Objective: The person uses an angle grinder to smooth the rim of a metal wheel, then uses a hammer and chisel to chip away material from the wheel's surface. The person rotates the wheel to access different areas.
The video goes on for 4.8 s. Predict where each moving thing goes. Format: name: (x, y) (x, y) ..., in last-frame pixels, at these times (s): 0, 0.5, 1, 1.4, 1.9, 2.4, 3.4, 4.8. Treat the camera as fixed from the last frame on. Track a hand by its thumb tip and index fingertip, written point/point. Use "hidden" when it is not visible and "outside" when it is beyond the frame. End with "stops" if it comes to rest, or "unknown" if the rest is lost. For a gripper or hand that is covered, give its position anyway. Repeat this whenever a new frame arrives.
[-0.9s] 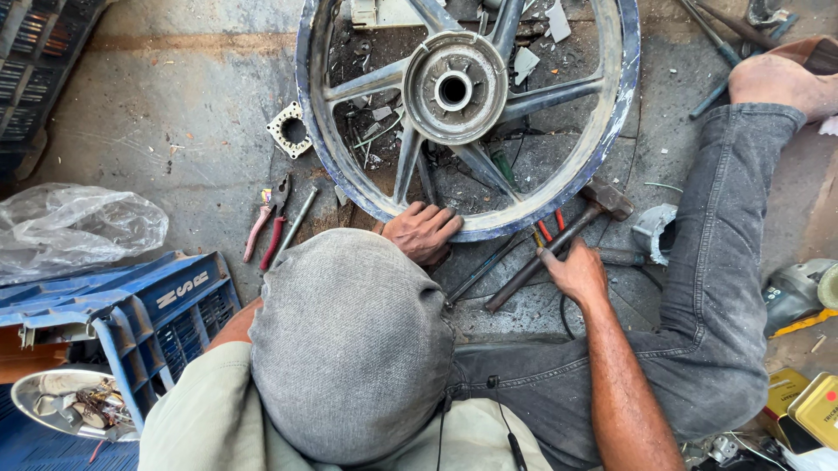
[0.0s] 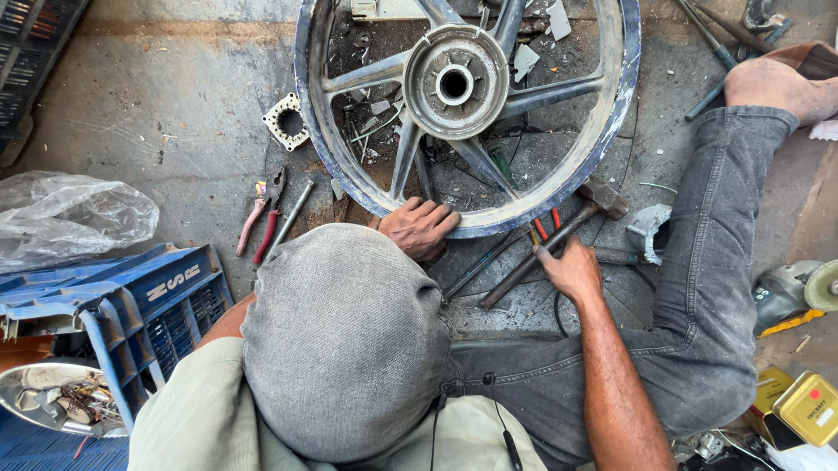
spoked metal motorcycle wheel: (456, 85) (457, 83) (459, 81) (461, 80) (461, 80) (457, 84) (433, 71) (300, 20)
left hand: (442, 240)/(451, 215) (441, 239)/(450, 214) (442, 237)/(454, 213) (443, 235)/(453, 210) (443, 236)/(453, 209) (441, 244)/(445, 207) (395, 252)/(405, 207) outside
right hand: (537, 251)/(557, 248) (538, 250)/(557, 245) (538, 250)/(557, 244) (539, 249)/(559, 243) (540, 249)/(559, 244) (551, 235)/(563, 236) (589, 249)/(571, 190) (490, 251)/(501, 219)

